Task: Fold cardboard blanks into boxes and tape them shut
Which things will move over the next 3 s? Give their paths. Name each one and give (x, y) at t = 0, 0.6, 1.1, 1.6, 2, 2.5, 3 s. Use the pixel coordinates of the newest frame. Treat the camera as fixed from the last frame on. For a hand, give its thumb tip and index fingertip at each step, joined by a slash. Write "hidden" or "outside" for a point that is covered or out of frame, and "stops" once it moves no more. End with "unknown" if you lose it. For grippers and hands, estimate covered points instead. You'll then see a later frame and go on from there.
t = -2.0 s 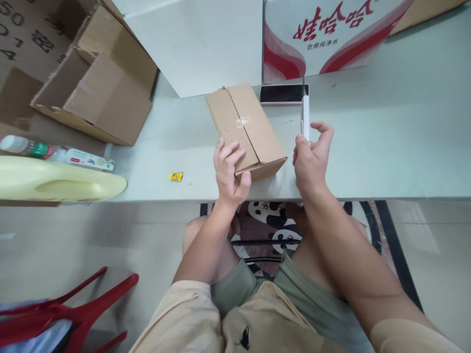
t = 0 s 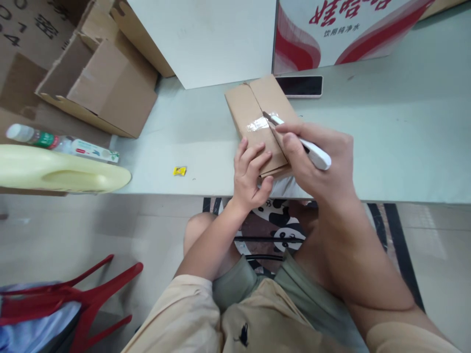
small brown cardboard box: (263, 124) (263, 124) (259, 126) (249, 123) (247, 120) (257, 126) (258, 124)
white utility knife: (296, 140) (316, 147) (339, 114) (310, 134) (308, 134) hidden hidden
left hand: (271, 180)/(271, 154) (272, 181)/(270, 154) (256, 177)/(252, 151) (235, 168)/(229, 149) (235, 163)/(218, 143) (220, 151)/(204, 139) (208, 145)/(204, 143)
right hand: (286, 135)/(272, 135) (308, 128)/(283, 143) (318, 133)/(330, 104) (290, 146)/(297, 141) (291, 141)/(287, 158) (298, 134)/(299, 135) (272, 163)/(280, 143)

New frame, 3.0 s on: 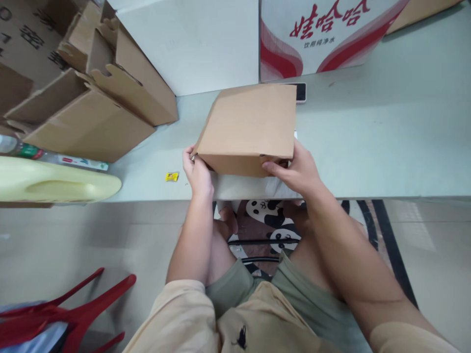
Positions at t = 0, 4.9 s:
small brown cardboard box: (247, 129) outside
left hand: (199, 151)/(196, 148) (177, 140)/(183, 136)
right hand: (261, 166)/(269, 146) outside

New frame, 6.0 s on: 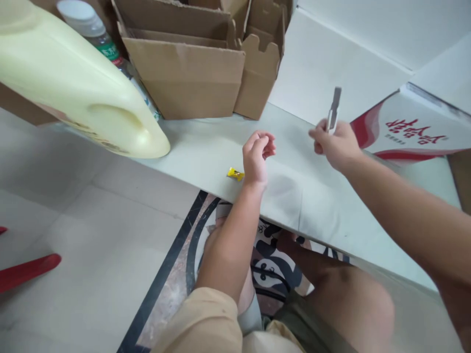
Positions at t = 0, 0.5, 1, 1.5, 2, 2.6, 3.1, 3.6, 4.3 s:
small brown cardboard box: (261, 64) (264, 63) (353, 158) (353, 184) (333, 191) (324, 194) (312, 172) (332, 157) (351, 175)
white utility knife: (333, 113) (287, 53) (428, 195) (429, 216) (449, 225) (462, 242) (439, 226) (464, 239) outside
left hand: (267, 134)/(271, 140) (260, 131)/(265, 138) (271, 131)/(275, 133) (320, 141)/(322, 140) (346, 168)/(320, 179) (327, 169)/(331, 164) (299, 152)/(299, 145) (304, 161)/(301, 172) (330, 203)/(324, 204)
right hand: (309, 131)/(314, 133) (291, 79)/(288, 82) (440, 181)/(423, 189) (399, 198)/(390, 201) (400, 206)/(397, 201) (408, 217)/(393, 213) (398, 206)/(374, 199) (377, 221)/(379, 192) (425, 228)/(414, 212)

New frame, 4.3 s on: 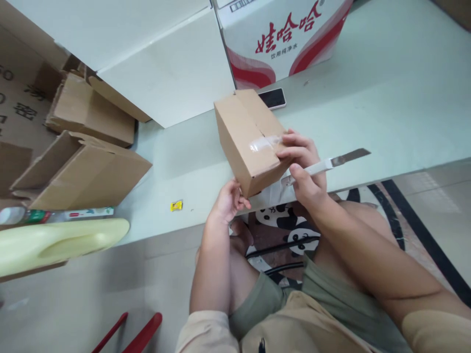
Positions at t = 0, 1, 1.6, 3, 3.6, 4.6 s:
small brown cardboard box: (252, 140) (236, 152) (232, 154) (232, 153) (222, 158) (228, 147)
white utility knife: (324, 166) (295, 141) (314, 151) (327, 195) (289, 158) (292, 156)
left hand: (241, 185)/(250, 182) (233, 184)/(240, 159) (233, 185)/(240, 161) (233, 185)/(237, 165) (212, 190)/(211, 176) (204, 178)/(194, 175)
right hand: (291, 166)/(276, 156) (296, 143)/(299, 147) (304, 148)/(303, 148) (298, 185)/(295, 184) (281, 176)/(287, 145) (270, 170)/(273, 154)

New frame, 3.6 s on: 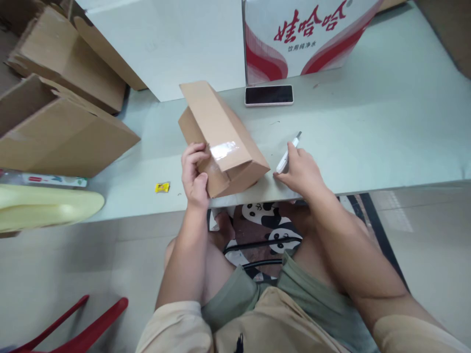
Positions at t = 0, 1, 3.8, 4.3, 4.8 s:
small brown cardboard box: (222, 142) (229, 134) (223, 160) (350, 99) outside
left hand: (207, 174)/(208, 159) (199, 160)/(187, 156) (146, 150)/(170, 144) stops
right hand: (277, 173)/(287, 144) (267, 165)/(272, 150) (269, 161)/(275, 164) (373, 152)/(384, 165) (457, 47)/(460, 52)

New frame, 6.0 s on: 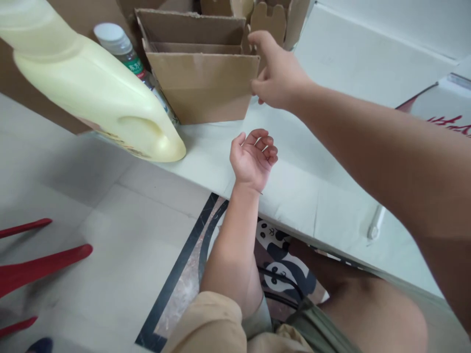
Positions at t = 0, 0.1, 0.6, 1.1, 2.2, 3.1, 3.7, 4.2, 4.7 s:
small brown cardboard box: (200, 71) (199, 72) (321, 110) (386, 196) (354, 199) (348, 197) (352, 207) (337, 180) (354, 173)
left hand: (243, 131)/(262, 136) (241, 130)/(260, 135) (235, 136)/(242, 146) (349, 152)/(347, 148) (362, 208)/(353, 165) (356, 199)/(345, 179) (349, 198)/(337, 185) (306, 176)/(310, 168) (332, 196)/(339, 208)
right hand: (257, 89)/(248, 54) (254, 82)/(250, 70) (357, 151)/(352, 154) unknown

